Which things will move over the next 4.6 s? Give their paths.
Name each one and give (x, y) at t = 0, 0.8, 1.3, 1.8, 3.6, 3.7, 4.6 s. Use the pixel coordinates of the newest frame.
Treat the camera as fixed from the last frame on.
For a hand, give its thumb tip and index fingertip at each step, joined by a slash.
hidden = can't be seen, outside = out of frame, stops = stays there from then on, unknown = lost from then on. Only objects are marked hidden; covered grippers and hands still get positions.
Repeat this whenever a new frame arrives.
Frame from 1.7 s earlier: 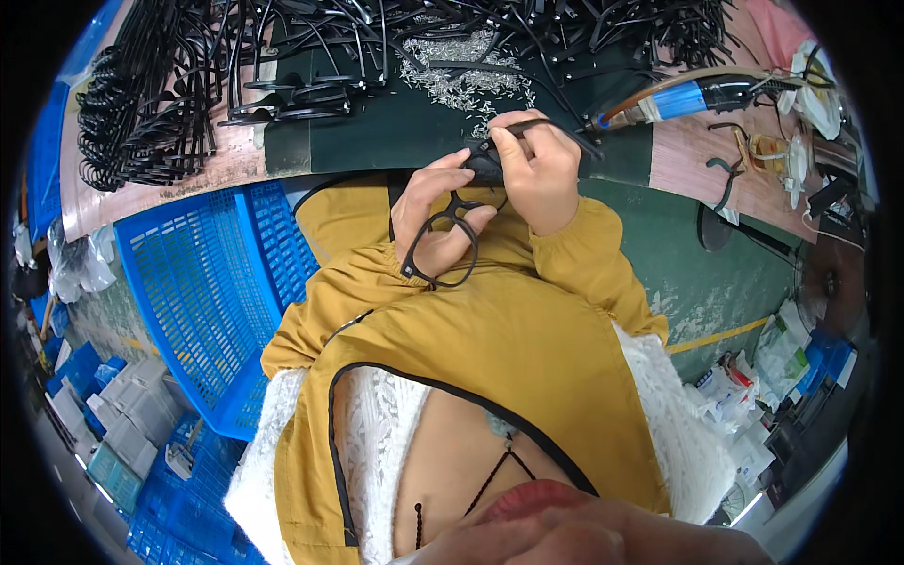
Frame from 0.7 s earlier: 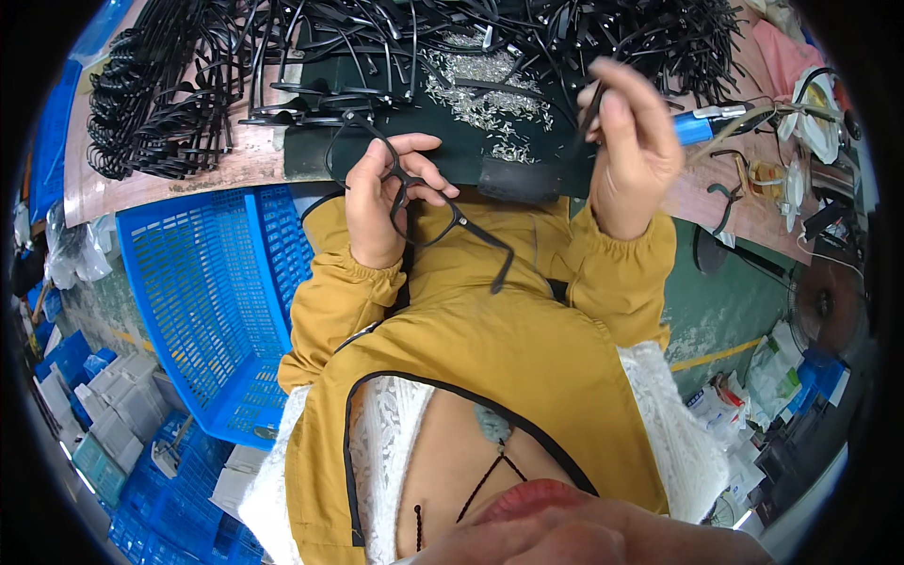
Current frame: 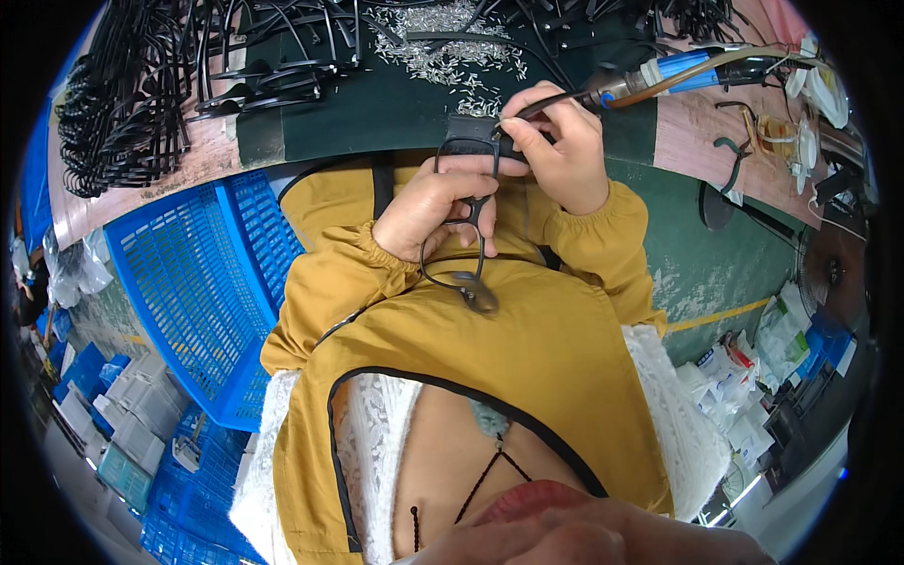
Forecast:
blue and black electric screwdriver: (681, 69) (670, 70) (640, 52) (616, 104) (608, 60) (621, 62) (692, 74)
black eyeglass frame: (470, 212) (429, 165) (482, 230) (478, 227) (419, 207) (395, 213) (299, 66)
black temple arm: (477, 294) (394, 297) (360, 248) (352, 252) (536, 185) (525, 184) hidden
black temple arm: (551, 100) (343, 18) (439, 88) (427, 98) (482, 322) (477, 317) hidden
left hand: (491, 180)/(520, 174) (429, 112)/(467, 95) (496, 169)/(514, 174) (495, 169)/(516, 170) (448, 191)/(456, 181) (423, 189)/(431, 182) (268, 30)/(258, 60)
right hand: (506, 126)/(512, 113) (708, 46)/(677, 6) (705, 36)/(663, 10) (643, 107)/(603, 74) (638, 34)/(582, 19) (658, 38)/(619, 21) (625, 43)/(619, 25)

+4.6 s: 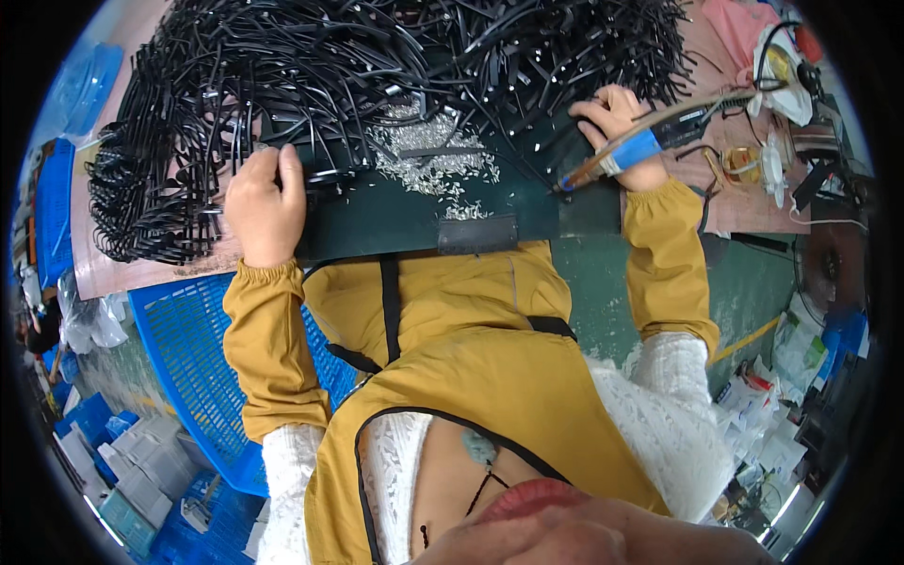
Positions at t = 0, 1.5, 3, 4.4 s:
black eyeglass frame: hidden (360, 144) (420, 281) (462, 298)
black temple arm: hidden (535, 221) (508, 208) (473, 346)
left hand: (287, 146)/(280, 171) (326, 139)/(333, 142) (451, 280)/(414, 239) (468, 269)/(497, 263)
right hand: (584, 123)/(576, 108) (485, 188)/(472, 154) (476, 226)/(465, 213) (489, 219)/(487, 213)

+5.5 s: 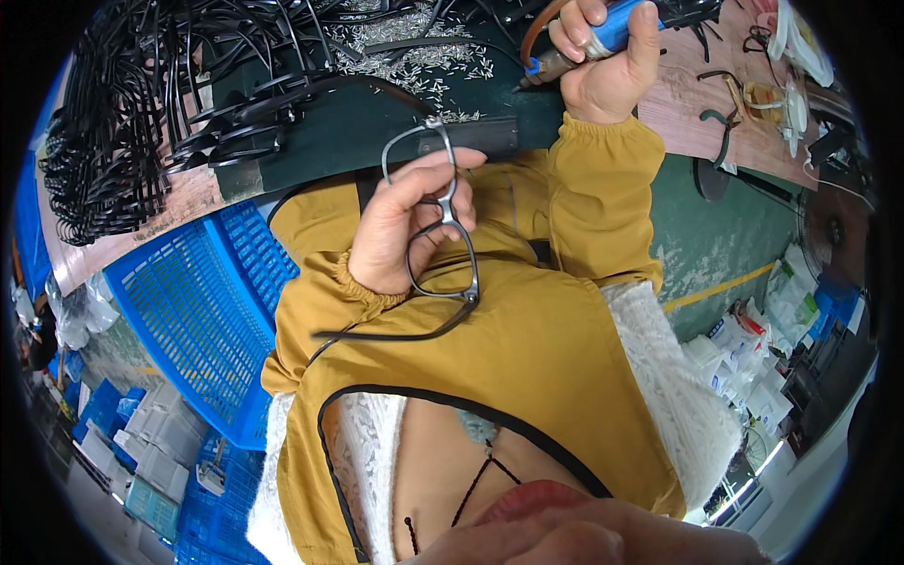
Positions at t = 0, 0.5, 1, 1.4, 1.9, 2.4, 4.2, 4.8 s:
blue and black electric screwdriver: (616, 25) (602, 107) (614, 94) (637, 23) (637, 23) (637, 23) (603, 96) (596, 96)
black eyeglass frame: (441, 209) (467, 233) (469, 230) (450, 225) (449, 227) (450, 227) (467, 235) (470, 232)
black temple arm: (395, 336) (348, 259) (352, 262) (434, 261) (452, 300) (459, 282) (360, 259) (373, 251)
black temple arm: (353, 81) (399, 103) (405, 101) (464, 86) (516, 87) (492, 94) (405, 111) (403, 105)
left hand: (436, 167)/(469, 158) (473, 173)/(495, 169) (480, 173)/(504, 169) (463, 179)/(485, 174) (463, 177)/(487, 175) (463, 176)/(484, 179) (473, 167)/(498, 167) (474, 165)/(501, 170)
right hand: outside (587, 103)/(583, 56) (609, 73)/(591, 70) (544, 103)/(573, 77) (474, 109)/(467, 99) (463, 109)/(462, 101) (586, 90)/(597, 49) (557, 84)/(562, 72)

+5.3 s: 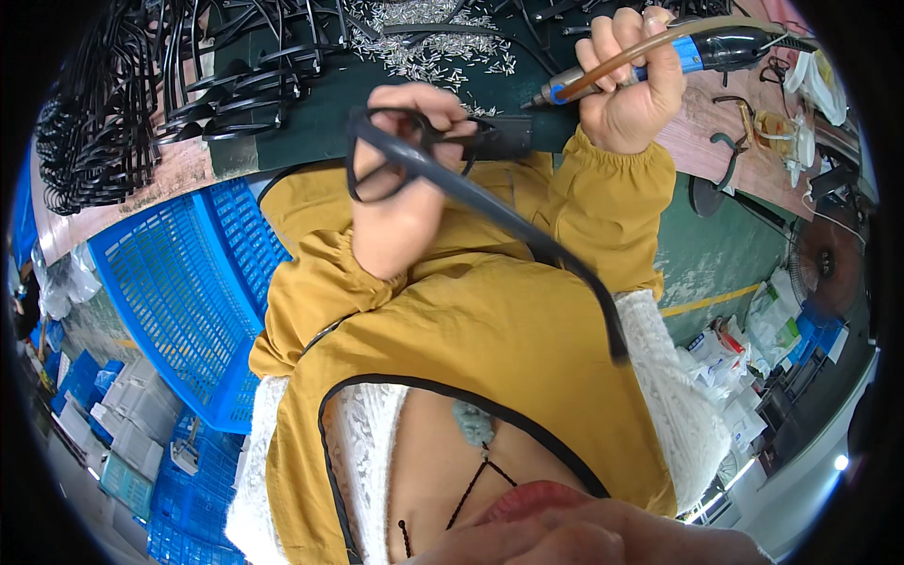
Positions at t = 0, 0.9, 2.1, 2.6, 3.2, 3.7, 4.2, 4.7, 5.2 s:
blue and black electric screwdriver: (661, 59) (646, 73) (694, 72) (696, 76) (685, 56) (688, 55) (706, 77) stops
black eyeglass frame: (403, 148) (467, 220) (167, 304) hidden hidden hidden hidden hidden hidden
black temple arm: (426, 227) (556, 201) (219, 216) hidden hidden hidden hidden hidden hidden
black temple arm: (516, 226) (523, 330) (135, 217) hidden hidden hidden hidden hidden hidden
stack of black eyeglass frames: (237, 102) (237, 102) (237, 102) (223, 97) (170, 84) (142, 80) (149, 113) (150, 134) (122, 147)
left hand: (459, 138)/(449, 101) (470, 205)/(501, 167) (171, 269)/(152, 258) (252, 118)/(241, 77) (245, 101)/(172, 109) (124, 35)/(132, 59) (87, 157)/(81, 156) (94, 160)/(86, 149) (98, 85)/(92, 56)
right hand: (688, 15)/(666, 12) (617, 18)/(617, 3) (690, 42)/(685, 34) (695, 58)/(692, 32) (684, 38)/(676, 19) (687, 43)/(667, 15) (197, 78)/(166, 21) (118, 124)/(137, 86) (126, 115)/(138, 87)

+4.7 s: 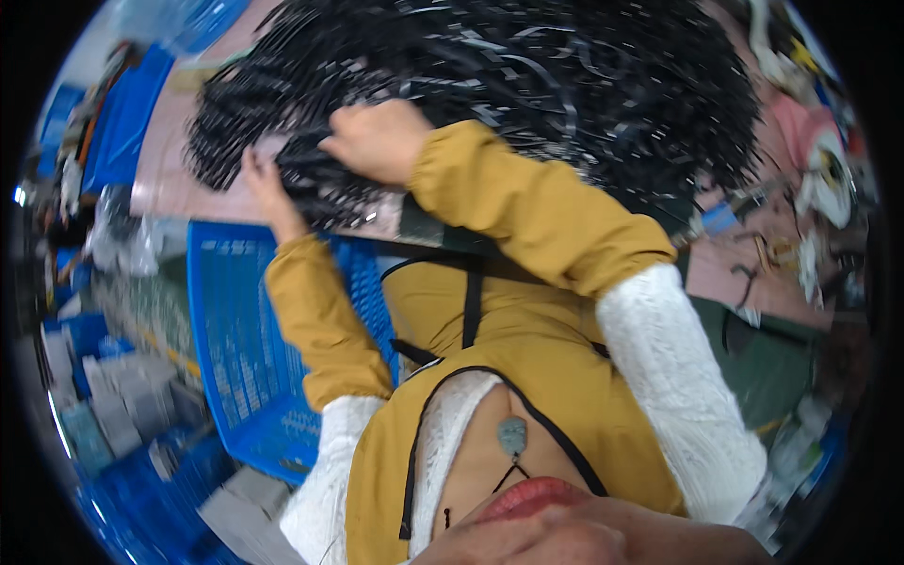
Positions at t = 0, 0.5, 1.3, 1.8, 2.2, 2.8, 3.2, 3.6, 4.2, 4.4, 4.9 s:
black eyeglass frame: hidden hidden hidden hidden (551, 223) (533, 288) (543, 299) (492, 247) (535, 292) (554, 306) (559, 307)
black temple arm: hidden hidden hidden hidden (642, 323) (623, 240) (616, 239) (534, 248) (540, 365) (548, 367) (567, 366)
black temple arm: hidden hidden hidden hidden hidden hidden hidden hidden (623, 231) (620, 231) (602, 225)
stack of black eyeglass frames: (336, 172) (318, 168) hidden hidden (352, 173) stops
left hand: (270, 159)/(258, 145) (286, 99)/(289, 69) (564, 52)/(562, 27) outside (530, 159)/(547, 189) (560, 303)/(541, 260) (566, 309)/(551, 272) (503, 237)/(506, 213) (542, 254)/(570, 283) (568, 283)/(588, 291) (572, 282)/(592, 290)
right hand: (331, 149)/(353, 131) (339, 147)/(355, 132) (564, 276)/(562, 274) (692, 227)/(699, 224) (640, 334)/(633, 322) (610, 242)/(610, 235) (589, 243)/(596, 236) (583, 223)/(574, 201) (605, 235)/(608, 227) (589, 246)/(591, 239) (585, 242)/(588, 240)

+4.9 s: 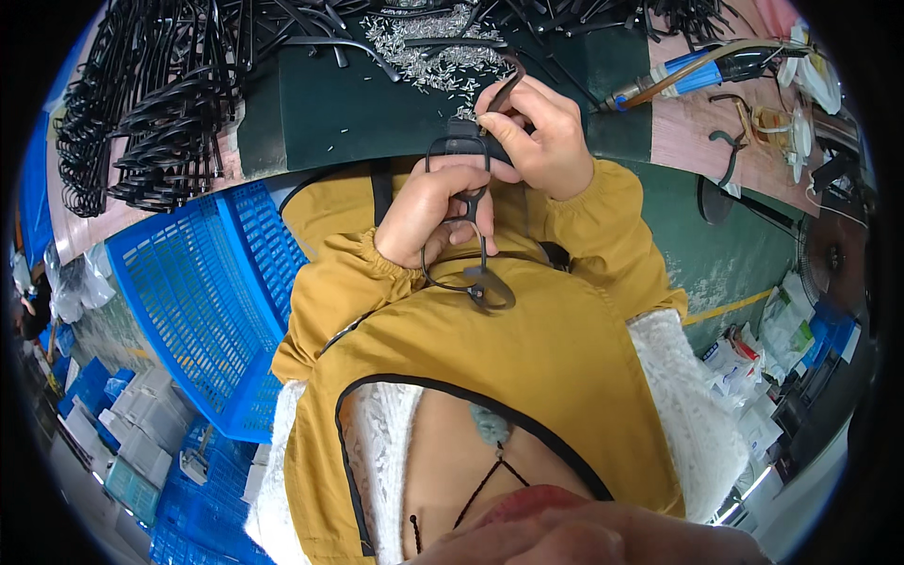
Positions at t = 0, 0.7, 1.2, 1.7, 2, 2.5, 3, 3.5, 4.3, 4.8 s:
blue and black electric screwdriver: (692, 72) (689, 67) (615, 31) (614, 100) (606, 85) (620, 45) (593, 59) (654, 52) (668, 55) (668, 55)
black eyeglass frame: (468, 208) (480, 190) (476, 214) (481, 228) (482, 228) (432, 169) (448, 221) (328, 148) (335, 137) (335, 137)
black temple arm: (494, 285) (512, 329) (398, 308) (358, 265) (359, 262) (564, 187) (546, 200) hidden hidden hidden
black temple arm: (506, 85) (479, 108) (399, 74) (419, 103) (420, 99) (493, 259) (505, 337) hidden hidden hidden
left hand: (479, 171)/(511, 176) (488, 130)/(495, 99) (478, 161)/(503, 162) (487, 174)/(507, 172) (489, 175)/(512, 179) (466, 150)/(477, 134) (469, 197)/(482, 182) (339, 131)/(352, 117) (264, 92)/(251, 63) outside
right hand: (484, 113)/(487, 109) (714, 69)/(700, 42) outside (614, 93)/(598, 58) (602, 77)/(583, 75) (647, 6)/outside (581, 18)/(568, 17) (670, 23)/(638, 14) (662, 40)/(667, 26) (697, 80)/(694, 63)

